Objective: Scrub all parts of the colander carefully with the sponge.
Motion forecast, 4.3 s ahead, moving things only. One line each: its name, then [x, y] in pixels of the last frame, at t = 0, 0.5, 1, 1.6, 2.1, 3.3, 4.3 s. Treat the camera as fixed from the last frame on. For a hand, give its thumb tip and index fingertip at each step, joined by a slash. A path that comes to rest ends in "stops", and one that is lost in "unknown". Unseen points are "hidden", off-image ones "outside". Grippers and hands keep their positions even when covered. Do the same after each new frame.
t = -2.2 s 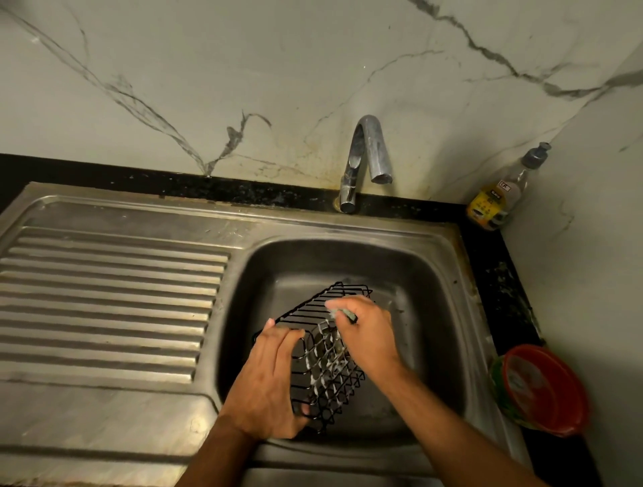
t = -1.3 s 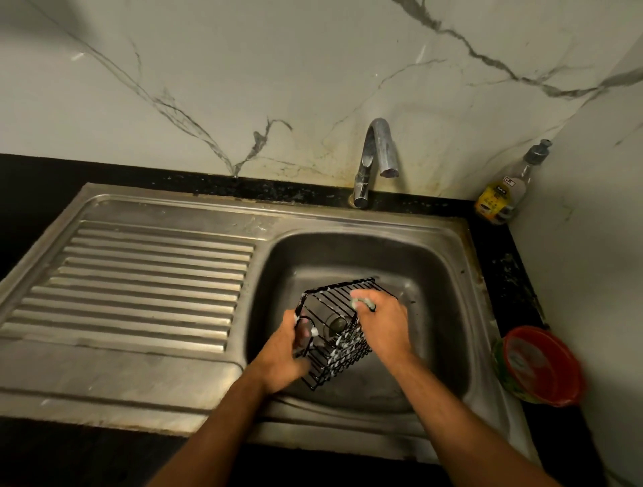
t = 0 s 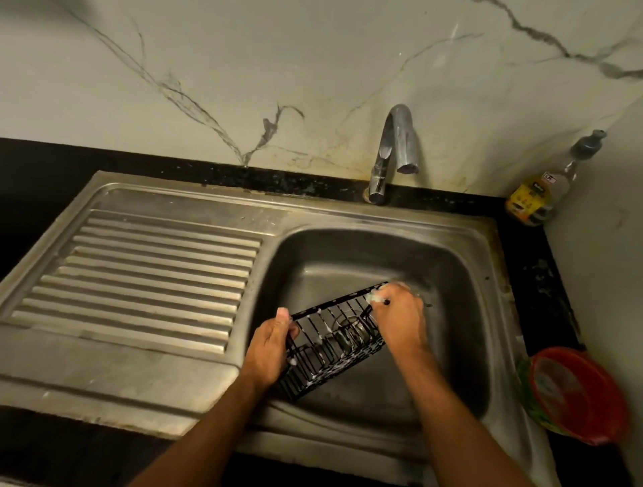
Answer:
small green sponge: [377, 298] [395, 297] [383, 305] [325, 329] [331, 323] [321, 327] [365, 334]
left hand: [285, 307]/[297, 339] [296, 308]/[284, 348] [290, 303]/[286, 345] [290, 301]/[288, 344] [289, 304]/[291, 345] [291, 320]/[293, 332] [280, 309]/[297, 305]
right hand: [372, 299]/[369, 298] [393, 298]/[387, 294] [386, 304]/[378, 303] [332, 345]/[312, 327] [332, 319]/[320, 309] [326, 351]/[307, 344] [366, 338]/[361, 321]

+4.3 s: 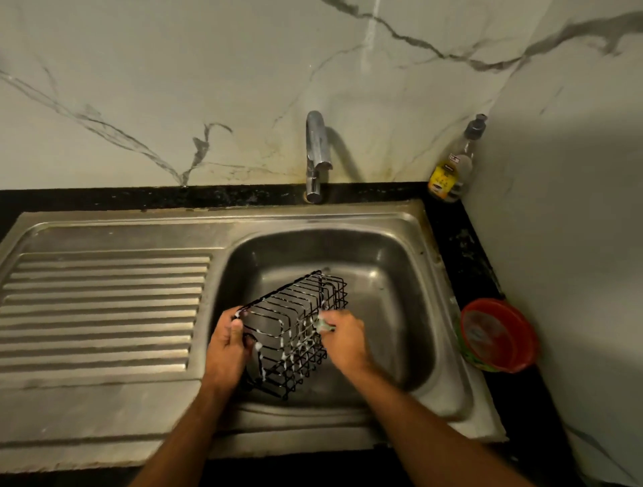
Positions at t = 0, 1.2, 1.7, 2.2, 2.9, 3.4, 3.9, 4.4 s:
black wire basket colander: [291, 333] [282, 327] [291, 327] [296, 330] [303, 322] [300, 322] [301, 316] [303, 307]
small green sponge: [323, 324] [282, 307] [289, 310] [301, 310] [320, 321] [328, 325] [323, 332] [341, 333]
left hand: [236, 316]/[252, 308] [247, 294]/[256, 304] [255, 293]/[263, 301] [261, 294]/[270, 304] [270, 287]/[279, 296] [260, 290]/[267, 300] [266, 291]/[273, 300] [266, 289]/[275, 291]
right hand: [325, 328]/[318, 313] [294, 312]/[277, 292] [302, 326]/[284, 301] [313, 313]/[301, 303] [326, 341]/[309, 322] [333, 342]/[320, 326] [334, 349]/[320, 344] [343, 339]/[331, 325]

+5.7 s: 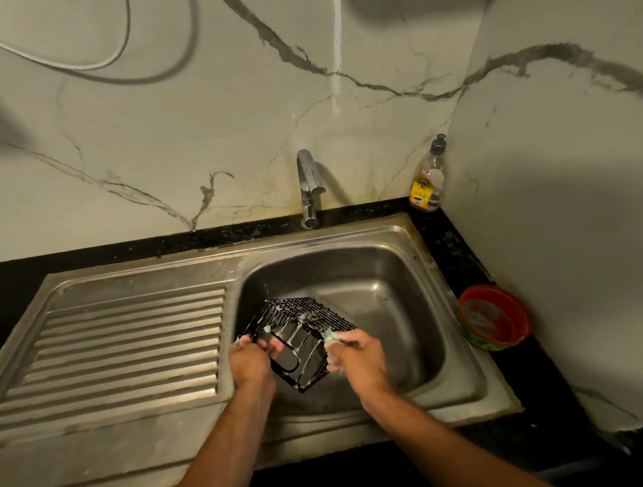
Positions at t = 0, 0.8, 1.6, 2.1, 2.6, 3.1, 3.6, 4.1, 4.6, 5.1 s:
black wire basket colander: [296, 339] [298, 340] [316, 303] [320, 329] [312, 352] [314, 325] [301, 313] [295, 297] [297, 305] [313, 310]
small green sponge: [332, 341] [315, 346] [368, 259] [335, 263] [295, 328] [288, 391] [342, 302] [304, 361] [311, 350] [338, 242]
left hand: [246, 342]/[254, 337] [288, 327]/[263, 342] [284, 358]/[274, 347] [314, 345]/[261, 304] [278, 291]/[284, 340] [267, 327]/[287, 334] [263, 327]/[255, 298] [255, 316]/[246, 286] [253, 316]/[246, 286] [253, 306]/[261, 291]
right hand: [329, 347]/[332, 338] [319, 346]/[314, 334] [365, 264]/[359, 252] [335, 267]/[329, 258] [298, 333]/[285, 329] [306, 393]/[291, 392] [344, 319]/[335, 313] [314, 363]/[299, 357] [325, 348]/[312, 343] [350, 245]/[339, 237]

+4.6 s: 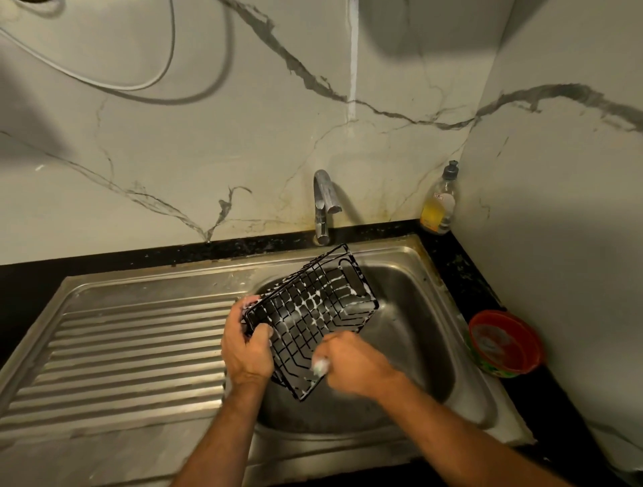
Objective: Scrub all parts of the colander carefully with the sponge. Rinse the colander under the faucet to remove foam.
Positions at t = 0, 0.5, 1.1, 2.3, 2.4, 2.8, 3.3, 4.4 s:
black wire basket colander: [308, 319] [324, 326] [337, 313] [303, 309] [306, 309] [344, 325] [351, 331] [306, 335]
small green sponge: [320, 367] [350, 260] hidden [354, 283] [361, 285] [429, 291] hidden hidden
chrome faucet lever: [320, 212] [320, 212] [320, 212] [320, 212] [320, 212] [320, 212] [320, 212] [301, 241]
left hand: [265, 328]/[260, 299] [266, 318]/[274, 304] [260, 273]/[283, 285] [240, 287]/[253, 292] [250, 282]/[258, 289] [333, 267]/[310, 273] [367, 274]/[338, 273] [318, 286]/[295, 287]
right hand: [334, 365]/[321, 359] [362, 263]/[352, 255] [265, 291]/[262, 284] [362, 286]/[354, 280] [370, 293]/[359, 284] [439, 297]/[435, 294] [492, 329]/[491, 325] [303, 241]/[297, 239]

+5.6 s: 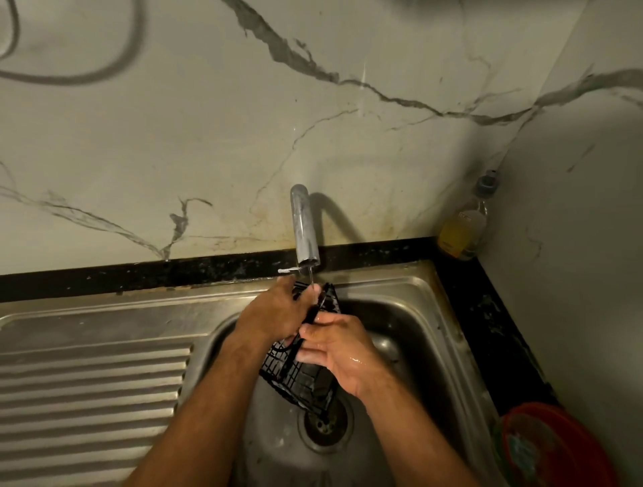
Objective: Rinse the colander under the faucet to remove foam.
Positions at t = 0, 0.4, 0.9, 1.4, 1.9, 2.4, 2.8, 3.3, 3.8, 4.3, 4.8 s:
black wire basket colander: [303, 362] [308, 365] [323, 354] [314, 356] [310, 361] [308, 364] [307, 367] [302, 365] [305, 355] [306, 368] [316, 364]
left hand: [316, 289]/[307, 287] [308, 301]/[310, 281] [286, 291]/[289, 305] [274, 294]/[280, 313] [268, 302]/[283, 317] [263, 304]/[279, 316] [268, 306]/[278, 325] [259, 301]/[275, 313] [262, 308]/[271, 316] [291, 297]/[313, 293] [276, 285]/[287, 317]
right hand: [302, 330]/[293, 322] [308, 326]/[295, 327] [329, 306]/[318, 322] [303, 298]/[295, 283] [316, 302]/[316, 270] [295, 307]/[288, 276] [298, 284]/[304, 282] [291, 300]/[285, 275] [313, 305]/[326, 319] [322, 294]/[315, 304] [284, 328]/[307, 300]

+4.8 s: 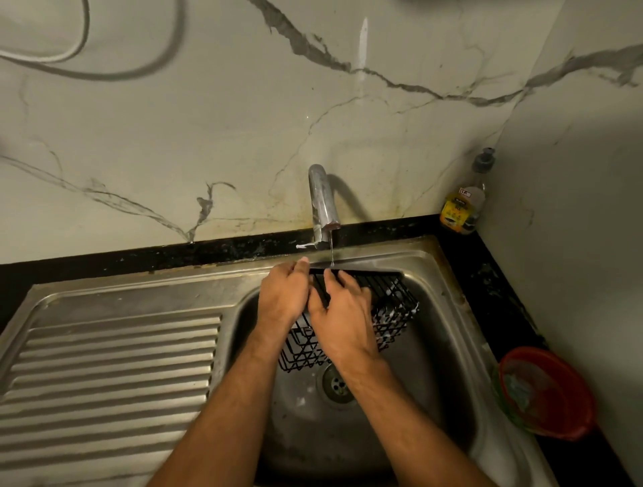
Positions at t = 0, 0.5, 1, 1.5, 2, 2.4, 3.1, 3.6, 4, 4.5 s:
black wire basket colander: [337, 319] [318, 305] [323, 299] [317, 316] [317, 309] [308, 323] [319, 310] [317, 312] [328, 312] [341, 336]
left hand: [300, 253]/[310, 280] [274, 242]/[287, 273] [272, 248]/[276, 275] [262, 265]/[274, 285] [252, 275]/[257, 301] [280, 282]/[289, 299] [274, 250]/[281, 276] [290, 237]/[294, 255] [317, 260]/[320, 273] [315, 273]/[328, 268]
right hand: [309, 287]/[326, 267] [331, 262]/[340, 240] [297, 276]/[301, 248] [338, 277]/[344, 248] [337, 267]/[371, 236] [324, 280]/[344, 243] [331, 270]/[338, 240] [324, 264]/[322, 241] [328, 307]/[358, 242] [348, 313]/[338, 260]

